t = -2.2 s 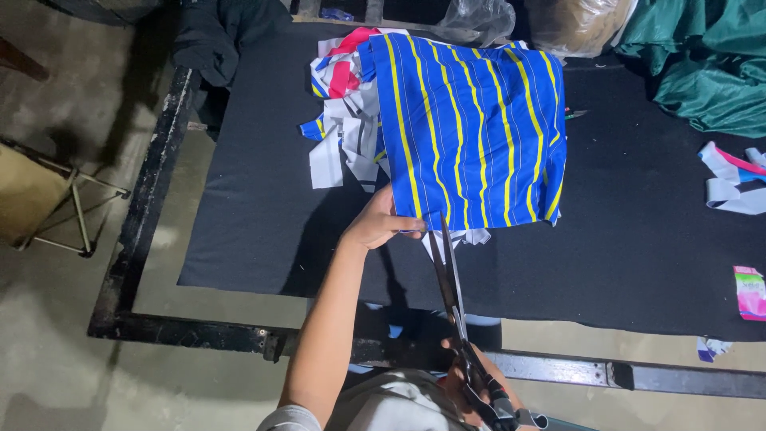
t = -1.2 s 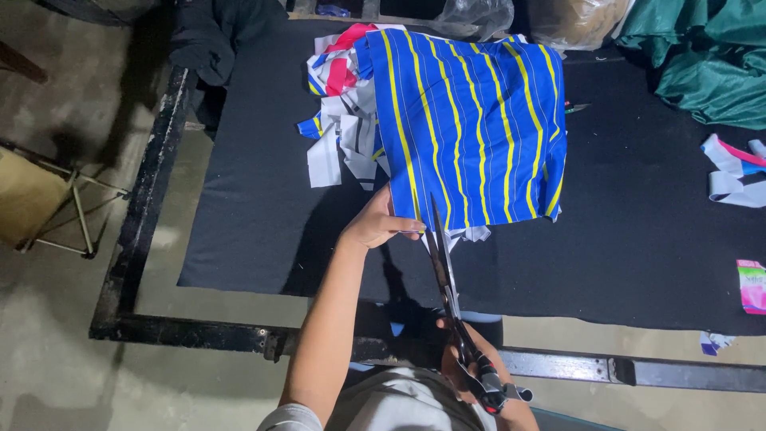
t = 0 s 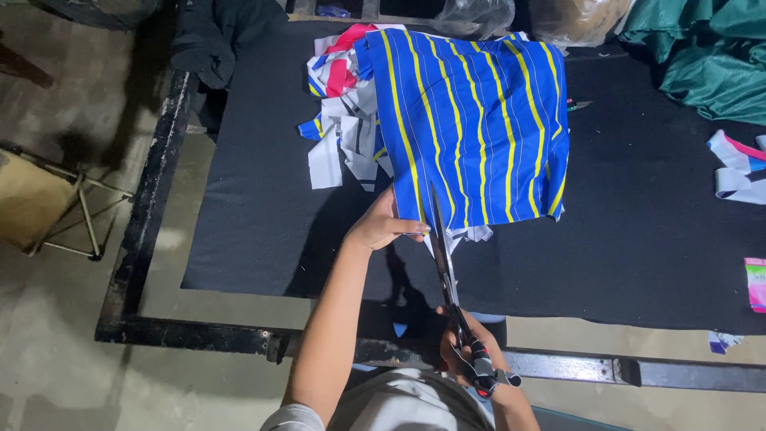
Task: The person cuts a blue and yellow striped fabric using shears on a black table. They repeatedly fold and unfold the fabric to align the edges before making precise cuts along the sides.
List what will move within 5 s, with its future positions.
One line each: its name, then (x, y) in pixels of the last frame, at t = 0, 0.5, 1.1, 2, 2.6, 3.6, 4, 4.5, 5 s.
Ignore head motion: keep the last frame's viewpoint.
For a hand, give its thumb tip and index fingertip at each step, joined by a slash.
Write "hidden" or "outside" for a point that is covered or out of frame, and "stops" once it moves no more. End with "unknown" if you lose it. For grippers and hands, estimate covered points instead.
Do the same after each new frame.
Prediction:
large tailor's shears: (451, 293) (452, 294) (451, 293) (451, 293) (451, 293) (450, 298) (532, 326) (564, 186) (550, 182)
left hand: (425, 227)/(428, 182) (425, 227)/(427, 182) (424, 224)/(428, 181) (424, 224)/(428, 182) (423, 225)/(428, 181) (424, 227)/(429, 181) (420, 219)/(421, 180) (424, 187)/(416, 174) (413, 170)/(408, 192)
right hand: (462, 347)/(434, 314) (464, 343)/(434, 313) (456, 339)/(435, 316) (454, 340)/(436, 317) (471, 343)/(435, 320) (459, 346)/(437, 323) (542, 372)/(514, 346) (540, 200)/(552, 200) (524, 211)/(546, 195)

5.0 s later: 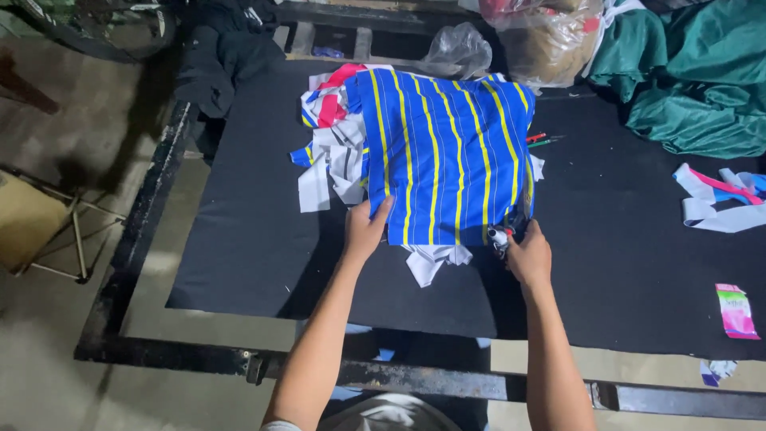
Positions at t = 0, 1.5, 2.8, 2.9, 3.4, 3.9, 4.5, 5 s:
large tailor's shears: (523, 210) (563, 199) (417, 327) (415, 325) (412, 296) (410, 286) (413, 280) (413, 278)
left hand: (394, 196)/(390, 217) (408, 197)/(404, 217) (388, 200)/(389, 198) (389, 200)/(389, 196) (385, 200)/(383, 191) (383, 201)/(382, 193) (394, 201)/(393, 193) (392, 201)/(395, 197)
right hand: (499, 236)/(520, 222) (513, 220)/(541, 208) (432, 379)/(402, 355) (427, 377)/(398, 352) (412, 344)/(395, 320) (405, 328)/(398, 305) (412, 322)/(398, 305) (412, 324)/(394, 302)

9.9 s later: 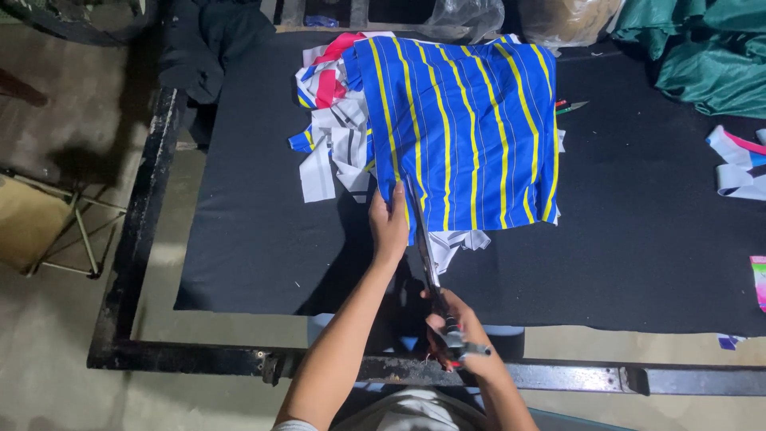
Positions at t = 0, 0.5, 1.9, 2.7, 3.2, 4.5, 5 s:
blue fabric with yellow stripes: (462, 134) (466, 135) (461, 132) (514, 81) (471, 138) stops
large tailor's shears: (431, 274) (541, 311) (592, 244) (592, 244) (592, 244) (592, 244) (585, 238)
left hand: (401, 189)/(398, 182) (387, 181)/(386, 175) (425, 195)/(396, 180) (432, 95)/(417, 73) (420, 164)/(406, 172) (414, 175)/(409, 179) (410, 174)/(396, 172)
right hand: (432, 317)/(417, 300) (553, 366)/(538, 318) (540, 216)/(546, 206) (621, 91)/(618, 96) (548, 177)/(560, 173) (574, 202)/(605, 189) (569, 276)/(588, 270)

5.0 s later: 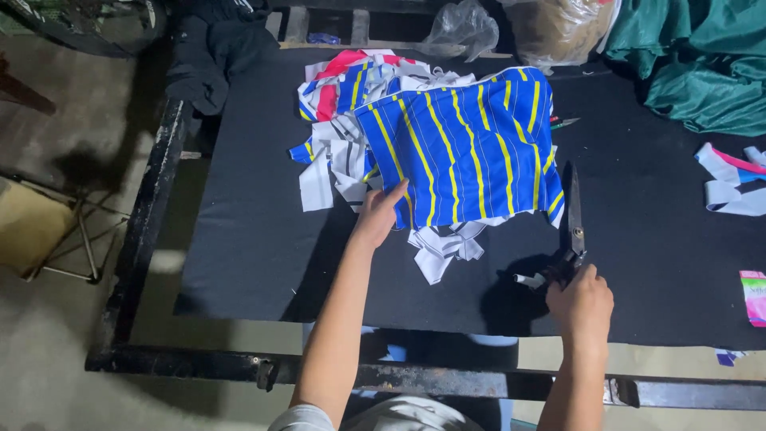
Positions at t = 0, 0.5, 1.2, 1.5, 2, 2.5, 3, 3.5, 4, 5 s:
large tailor's shears: (576, 245) (564, 246) (558, 252) (508, 273) (454, 301) (439, 276) (430, 248) stops
left hand: (404, 181)/(392, 180) (411, 182)/(407, 185) (396, 171)/(394, 171) (395, 174)/(393, 167) (398, 176)/(397, 169) (397, 178)/(398, 174) stops
right hand: (561, 283)/(579, 277) (542, 269)/(557, 241) (558, 258)/(537, 254) (517, 317)/(488, 286) (474, 350)/(443, 330) (450, 324)/(431, 305) (426, 285)/(421, 274) (427, 283)/(421, 269) (425, 283)/(422, 277) (427, 279)/(424, 275)

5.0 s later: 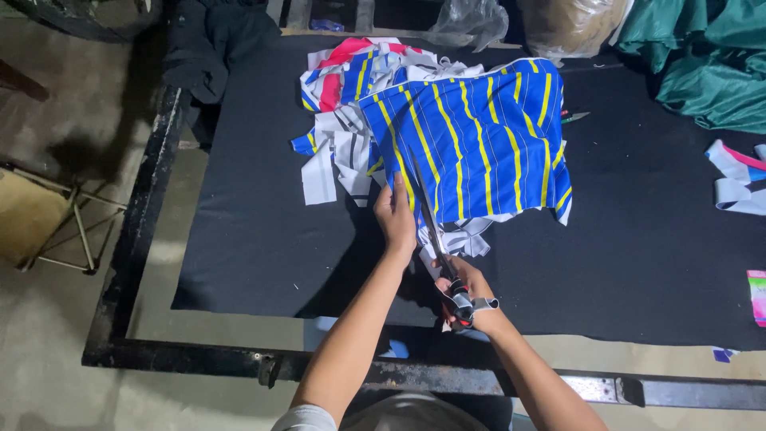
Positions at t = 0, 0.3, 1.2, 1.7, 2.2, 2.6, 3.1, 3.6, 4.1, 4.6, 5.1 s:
large tailor's shears: (437, 245) (436, 244) (436, 244) (437, 246) (438, 246) (437, 246) (437, 247) (496, 304) (629, 254) (607, 246) (607, 252)
left hand: (406, 175)/(408, 169) (404, 174)/(408, 170) (402, 175)/(405, 172) (402, 174)/(408, 173) (401, 175)/(405, 173) (402, 177)/(404, 173) (403, 177)/(408, 174) (394, 178)/(395, 178) (407, 176)/(398, 168) (426, 187)/(396, 169) (423, 185)/(412, 194)
right hand: (433, 278)/(429, 275) (433, 277)/(428, 271) (435, 275)/(434, 269) (432, 277)/(432, 275) (433, 276)/(434, 277) (435, 274)/(436, 275) (435, 279)/(432, 274) (512, 346)/(493, 316) (602, 274)/(614, 287) (576, 271)/(603, 276) (546, 209)/(568, 192)

